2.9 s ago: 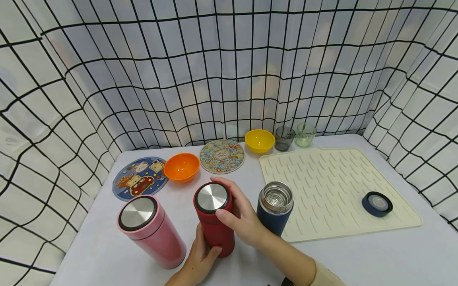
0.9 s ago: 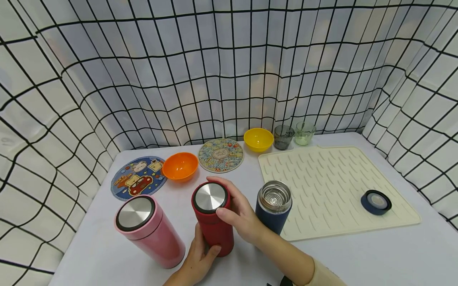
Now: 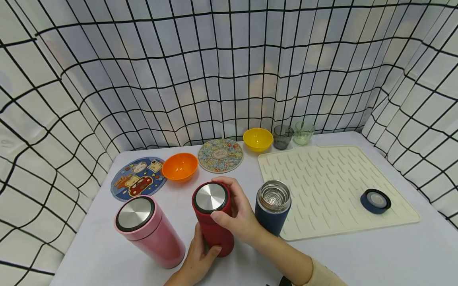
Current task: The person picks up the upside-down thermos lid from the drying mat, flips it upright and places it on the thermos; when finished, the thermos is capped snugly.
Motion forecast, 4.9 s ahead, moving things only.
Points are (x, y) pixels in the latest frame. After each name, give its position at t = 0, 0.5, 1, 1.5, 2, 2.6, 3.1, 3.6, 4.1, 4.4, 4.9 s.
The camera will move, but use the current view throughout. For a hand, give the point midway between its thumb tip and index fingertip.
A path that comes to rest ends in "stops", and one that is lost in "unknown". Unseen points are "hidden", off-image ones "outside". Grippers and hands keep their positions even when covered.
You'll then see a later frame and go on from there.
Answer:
navy blue thermos lid: (376, 201) (376, 201) (376, 201) (376, 201) (376, 201) (376, 201) (375, 201) (375, 199) (377, 188) (363, 177) (321, 176)
left hand: (209, 228) (205, 229) (192, 238) (226, 267) (246, 239) (254, 227) stops
right hand: (204, 194) (205, 193) (219, 197) (282, 228) (352, 182) (383, 186) (364, 197) (366, 196) (362, 181) (355, 174) (312, 170)

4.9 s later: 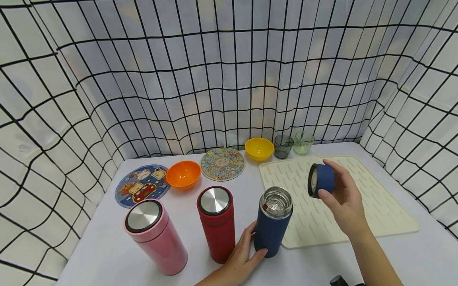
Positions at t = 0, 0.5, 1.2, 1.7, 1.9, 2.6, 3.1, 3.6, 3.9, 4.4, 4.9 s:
navy blue thermos lid: (321, 180) (295, 186) (282, 190) (282, 190) (275, 194) (278, 195) stops
right hand: (312, 175) (284, 184) (270, 192) (272, 192) (268, 194) (267, 201) (269, 194) (273, 189) (270, 194) (271, 192) (272, 188)

